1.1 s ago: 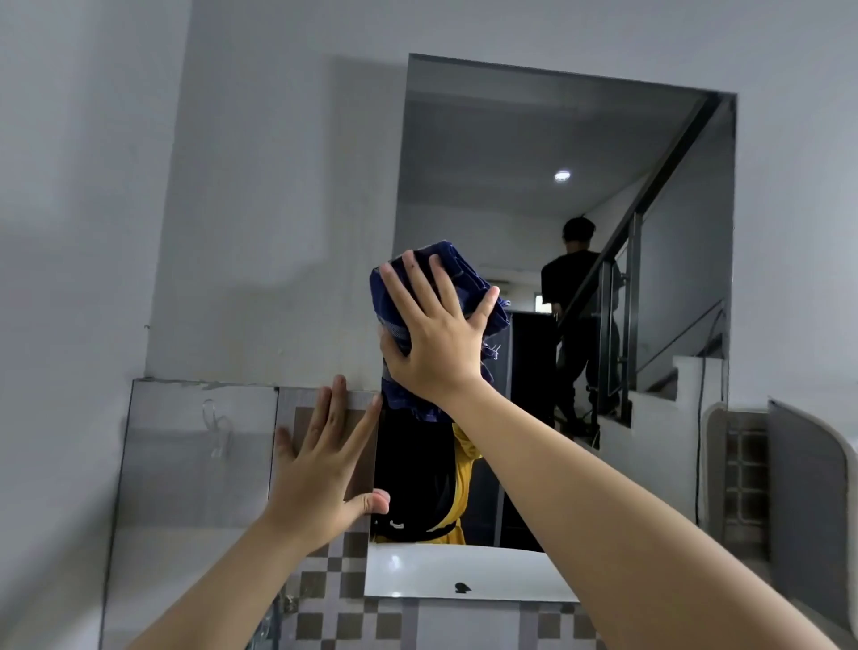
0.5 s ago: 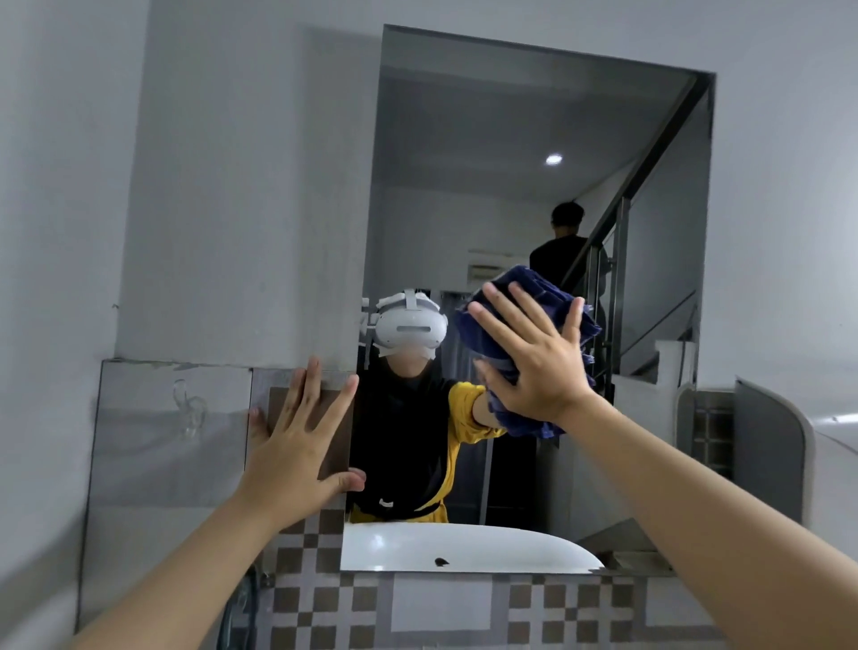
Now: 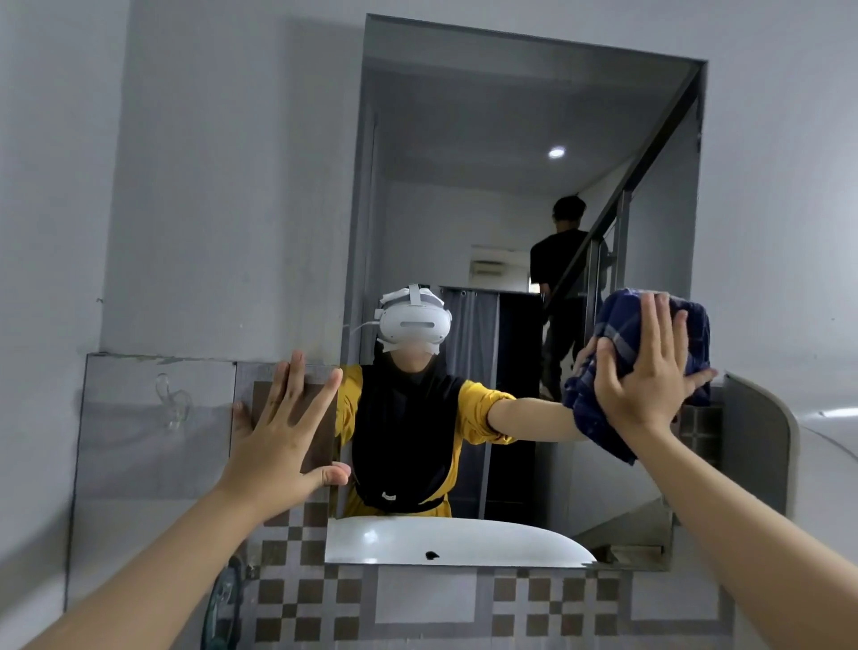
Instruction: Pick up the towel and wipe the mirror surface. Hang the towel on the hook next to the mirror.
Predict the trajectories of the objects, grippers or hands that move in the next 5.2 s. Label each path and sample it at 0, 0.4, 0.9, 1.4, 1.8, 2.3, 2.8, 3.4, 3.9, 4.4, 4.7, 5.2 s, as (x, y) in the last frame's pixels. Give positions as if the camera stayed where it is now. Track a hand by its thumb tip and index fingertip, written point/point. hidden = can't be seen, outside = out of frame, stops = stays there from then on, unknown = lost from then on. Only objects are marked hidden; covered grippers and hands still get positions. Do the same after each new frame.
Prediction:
dark blue plaid towel: (641, 365) (520, 383) (375, 368) (489, 413) (629, 421) (482, 453) (384, 463) (612, 483) (573, 539) (362, 552) outside outside
left hand: (355, 476)/(333, 371) (355, 469)/(328, 379) (341, 525)/(327, 433) (344, 520)/(328, 427) (345, 521)/(329, 426) (344, 517)/(325, 430) (333, 547)/(304, 455) (331, 549)/(305, 456) (331, 549)/(305, 458) (303, 526)/(301, 460) (187, 570)/(212, 562) (123, 636)/(153, 582)
right hand: (606, 340)/(647, 293) (474, 358)/(517, 312) (335, 400)/(314, 344) (453, 446)/(425, 400) (584, 411)/(604, 360) (438, 439)/(465, 388) (351, 497)/(322, 451) (570, 486)/(573, 438) (556, 508)/(614, 491) (333, 540)/(378, 488) (236, 608)/(268, 537) (159, 643)/(171, 564)

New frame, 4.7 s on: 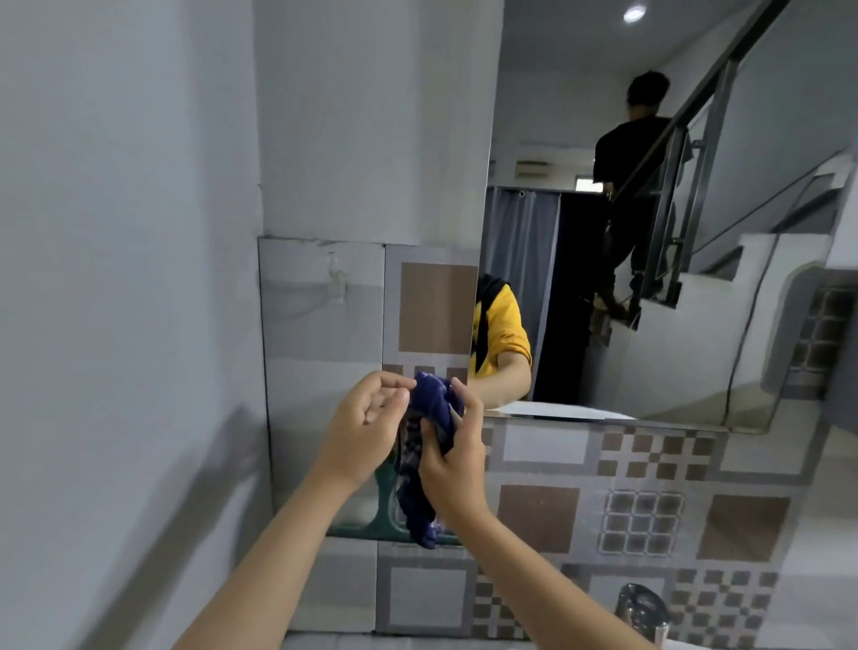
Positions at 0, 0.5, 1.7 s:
dark blue plaid towel: (426, 453) (382, 482) (350, 292)
left hand: (409, 391)/(420, 389) (389, 423)/(399, 393) (339, 268)/(329, 225)
right hand: (426, 426)/(446, 379) (414, 429)/(406, 383) (374, 251)/(357, 225)

